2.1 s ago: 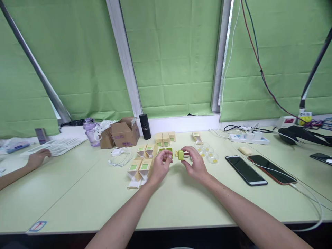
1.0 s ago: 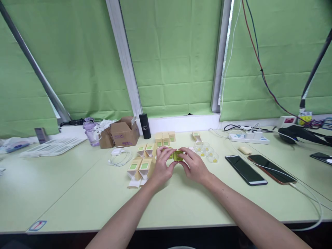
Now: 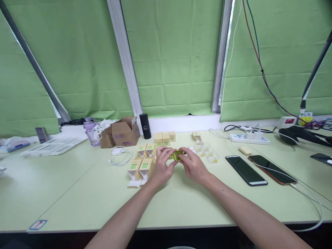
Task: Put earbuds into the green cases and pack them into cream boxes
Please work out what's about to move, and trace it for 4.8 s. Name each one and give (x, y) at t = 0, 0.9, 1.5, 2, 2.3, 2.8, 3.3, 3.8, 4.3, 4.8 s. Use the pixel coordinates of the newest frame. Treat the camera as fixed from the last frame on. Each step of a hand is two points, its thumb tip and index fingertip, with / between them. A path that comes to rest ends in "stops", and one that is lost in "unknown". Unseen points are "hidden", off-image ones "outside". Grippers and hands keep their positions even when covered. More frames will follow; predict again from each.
left hand: (176, 160)/(178, 151) (176, 160)/(178, 150) (176, 159)/(178, 150) (174, 158)/(176, 149) (174, 159)/(177, 150) (178, 162)/(180, 153) (178, 161)/(179, 152) (176, 157)/(173, 147) (175, 159)/(172, 147) (176, 163)/(173, 149)
right hand: (183, 160)/(176, 157) (183, 160)/(176, 157) (183, 159)/(176, 156) (183, 157)/(180, 155) (184, 154)/(184, 156) (183, 152)/(184, 158) (190, 147)/(188, 154) (196, 155)/(194, 153) (198, 159)/(193, 153) (198, 160)/(193, 154)

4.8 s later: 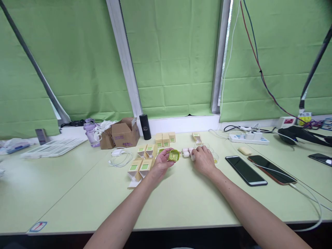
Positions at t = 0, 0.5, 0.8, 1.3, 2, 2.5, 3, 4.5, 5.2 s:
right hand: (198, 160)/(193, 155) (194, 158)/(192, 153) (187, 152)/(187, 150) (188, 152)/(186, 151) (186, 157)/(186, 151) (183, 160)/(185, 152) (183, 158)/(182, 150) (180, 156)/(179, 154) (181, 155)/(182, 155)

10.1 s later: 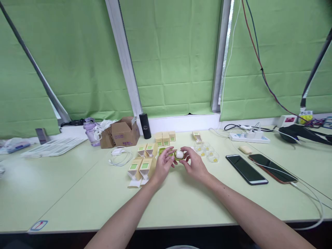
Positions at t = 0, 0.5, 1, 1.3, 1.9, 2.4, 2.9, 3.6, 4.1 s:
green case: (179, 156) (178, 153) (178, 157) (177, 157) (172, 150) (170, 150) stops
white earbuds pod: (179, 154) (182, 151) hidden hidden hidden (173, 152) stops
clear plastic cover with yellow spot: (213, 158) (213, 158) (213, 158) (213, 158) hidden hidden (180, 162) (180, 165) (182, 160)
left hand: (176, 156)/(174, 148) (173, 158)/(174, 147) (173, 161)/(181, 153) (175, 161)/(179, 153) (174, 153)/(170, 147) (170, 149)/(172, 149) stops
right hand: (182, 160)/(180, 151) (181, 155)/(183, 149) (181, 153)/(181, 153) (182, 152)/(180, 154) (203, 151)/(207, 152) (204, 155)/(203, 157) (180, 166)/(178, 166) (178, 172)/(182, 157) (180, 166)/(180, 156)

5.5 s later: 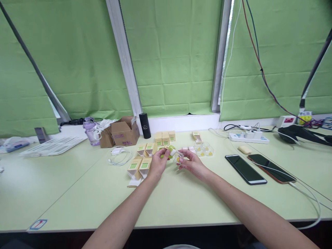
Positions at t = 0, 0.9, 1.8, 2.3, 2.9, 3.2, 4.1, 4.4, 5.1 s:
green case: (170, 149) (174, 152) (176, 154) (177, 154) (178, 153) (178, 154) (183, 149) (181, 150) (178, 155)
clear plastic cover with yellow spot: (178, 158) (178, 158) (178, 159) (178, 160) (178, 159) (178, 158) (184, 154) (183, 153) (180, 157)
left hand: (171, 149)/(171, 150) (175, 152)/(175, 153) (177, 154)/(175, 152) (177, 155)/(175, 151) (180, 159)/(175, 151) (180, 161)/(176, 151) (178, 159)/(177, 153) (177, 157)/(175, 150) (179, 161)/(177, 150)
right hand: (179, 159)/(178, 152) (180, 160)/(179, 153) (178, 162)/(179, 153) (178, 164)/(180, 152) (179, 160)/(181, 150) (179, 158)/(181, 151) (188, 149)/(183, 147) (187, 151)/(185, 145) (180, 161)/(182, 146)

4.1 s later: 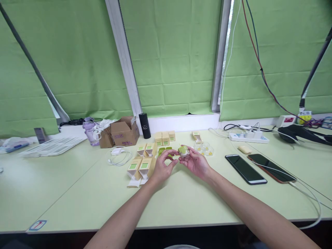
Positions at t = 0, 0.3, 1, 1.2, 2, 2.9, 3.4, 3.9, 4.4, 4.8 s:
green case: (183, 149) (181, 150) (178, 155) (176, 155) (182, 166) stops
clear plastic cover with yellow spot: (184, 154) (183, 153) (180, 158) (178, 158) (182, 171) stops
cream box with green label: (197, 136) (197, 136) (197, 136) (197, 136) (197, 135) (195, 125) (185, 128) (173, 141) (174, 143) (182, 155)
left hand: (178, 159)/(177, 153) (177, 157)/(174, 150) (179, 161)/(177, 150) (178, 162)/(177, 151) (184, 173)/(183, 163) (178, 161)/(179, 156) (176, 146)/(174, 144) (172, 144)/(175, 145) (178, 153)/(173, 143) (177, 157)/(179, 148)
right hand: (188, 149)/(183, 147) (187, 151)/(185, 145) (180, 161)/(182, 146) (185, 152)/(184, 147) (195, 140)/(195, 142) (195, 132)/(193, 131) (188, 145)/(182, 136) (180, 162)/(171, 154) (189, 154)/(187, 144) (189, 156)/(187, 142)

